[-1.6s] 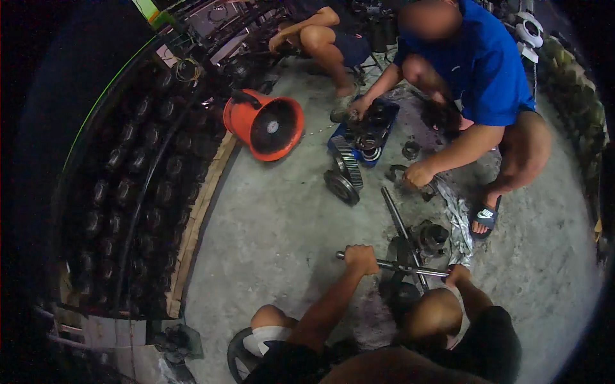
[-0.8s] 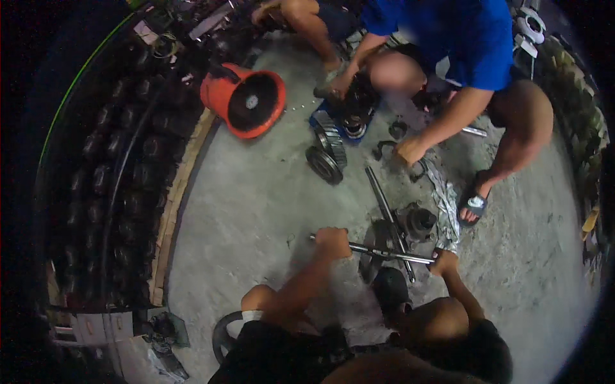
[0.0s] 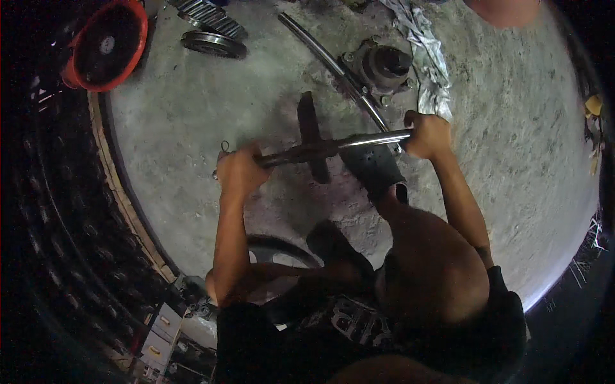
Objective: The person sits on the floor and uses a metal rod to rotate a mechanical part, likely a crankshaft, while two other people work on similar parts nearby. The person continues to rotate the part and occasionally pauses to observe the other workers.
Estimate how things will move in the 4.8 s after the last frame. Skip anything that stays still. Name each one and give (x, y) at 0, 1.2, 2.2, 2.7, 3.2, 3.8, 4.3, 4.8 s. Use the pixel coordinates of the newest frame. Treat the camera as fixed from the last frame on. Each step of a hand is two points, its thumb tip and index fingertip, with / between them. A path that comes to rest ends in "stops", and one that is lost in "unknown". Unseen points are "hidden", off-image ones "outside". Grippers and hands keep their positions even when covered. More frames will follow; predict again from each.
left hand: (271, 166)/(259, 160) (288, 170)/(272, 146) (260, 166)/(251, 146) (261, 165)/(249, 146) (256, 164)/(250, 145) (271, 165)/(259, 158) (280, 164)/(267, 158) (273, 168)/(267, 159)
right hand: (410, 138)/(411, 125) (405, 127)/(404, 96) (400, 137)/(398, 97) (396, 135)/(398, 103) (396, 139)/(393, 113) (408, 137)/(407, 127) (408, 135)/(411, 126) (408, 131)/(409, 120)

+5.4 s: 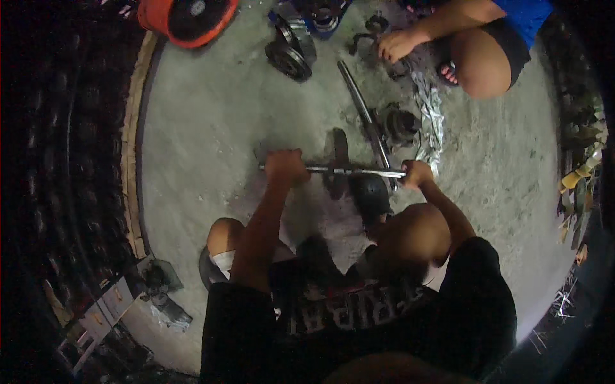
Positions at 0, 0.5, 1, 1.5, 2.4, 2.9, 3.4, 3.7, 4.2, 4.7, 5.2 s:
left hand: (300, 173)/(294, 162) (293, 170)/(287, 159) (297, 171)/(291, 161) (295, 172)/(288, 162) (308, 174)/(303, 164) (291, 170)/(285, 161) (284, 172)/(279, 159) (287, 173)/(280, 160) (298, 174)/(296, 165) stops
right hand: (401, 180)/(405, 171) (399, 176)/(400, 165) (400, 176)/(404, 166) (402, 177)/(402, 165) (401, 174)/(406, 145) (398, 175)/(401, 159) (396, 179)/(398, 165) (394, 181)/(396, 163) (403, 178)/(406, 170) stops

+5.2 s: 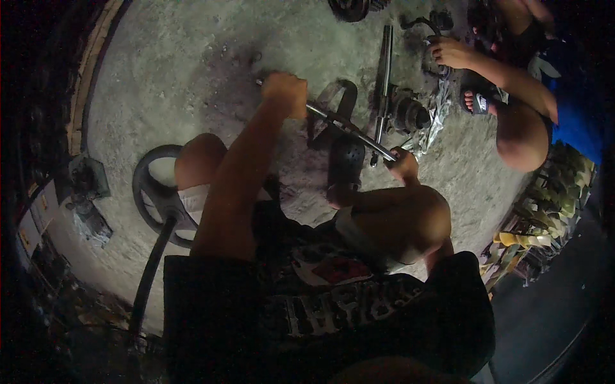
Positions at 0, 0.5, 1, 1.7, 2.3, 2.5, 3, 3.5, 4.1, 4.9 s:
steel shaft with dark crosspiece: (336, 121) (328, 121) (326, 119) (332, 121) (333, 122) (339, 123) (334, 122) (330, 123) (322, 122) (323, 118)
left hand: (293, 106)/(295, 93) (282, 98)/(283, 88) (287, 103)/(287, 92) (294, 105)/(294, 94) (293, 108)/(293, 98) (305, 110)/(305, 99) (294, 109)/(292, 97) (296, 108)/(293, 98) (286, 106)/(282, 91) (285, 107)/(283, 92)

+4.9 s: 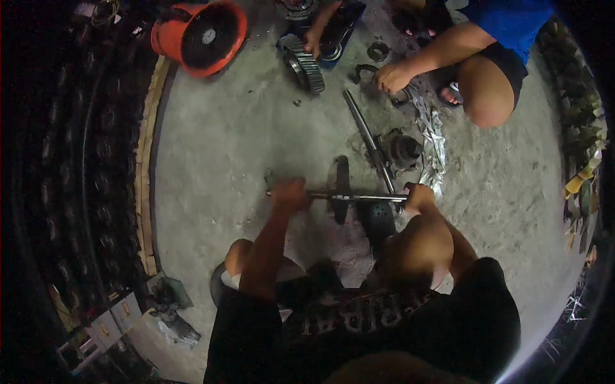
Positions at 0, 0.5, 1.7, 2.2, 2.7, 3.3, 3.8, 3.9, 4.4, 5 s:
right hand: (404, 206)/(408, 193) (404, 205)/(406, 191) (406, 198)/(409, 190) (411, 200)/(413, 192) (411, 195)/(412, 189) (410, 197)/(413, 190) stops

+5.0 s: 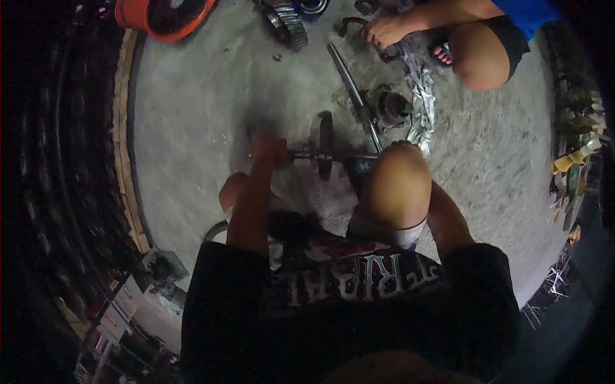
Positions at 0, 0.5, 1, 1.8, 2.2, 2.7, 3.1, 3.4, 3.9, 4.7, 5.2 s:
steel shaft with dark crosspiece: (324, 156) (326, 152) (327, 143) (328, 144) (332, 149) (340, 156) (330, 152) (332, 149) (337, 187) stops
left hand: (285, 159)/(281, 150) (283, 159)/(278, 149) (288, 150)/(285, 141) (294, 152)/(284, 142) (297, 150)/(291, 144) (315, 146)/(305, 134) (321, 154)/(311, 138) (324, 151)/(315, 132) (271, 186)/(242, 169) (272, 198)/(241, 181) (284, 195)/(266, 190)
right hand: (392, 153)/(393, 147) (389, 162)/(390, 143) (395, 150)/(397, 140) (386, 153)/(387, 137) (400, 114)/(406, 82) (276, 160)/(260, 140) (244, 155)/(225, 129) (249, 148)/(232, 126) (254, 162)/(238, 143) (261, 181)/(243, 169) (267, 192)/(251, 179)

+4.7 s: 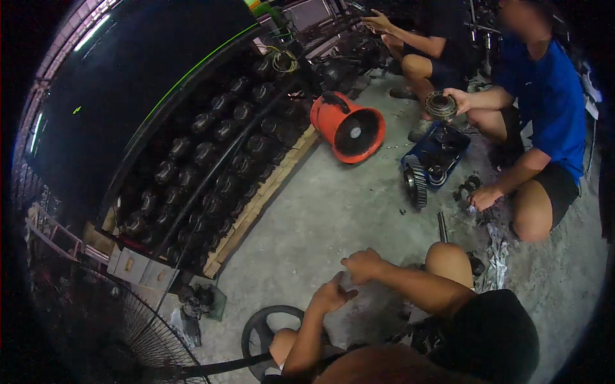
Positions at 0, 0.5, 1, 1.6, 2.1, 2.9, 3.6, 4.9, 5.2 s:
left hand: (357, 293)/(341, 274) (367, 295)/(355, 288) (367, 289)/(354, 282) (365, 290)/(355, 283) (365, 291)/(353, 283) (361, 295)/(348, 290) (367, 295)/(355, 290) stops
right hand: (356, 279)/(348, 266) (355, 290)/(349, 276) (353, 282)/(349, 272) (354, 288)/(346, 272) (353, 287)/(347, 273) (351, 292)/(344, 278) stops

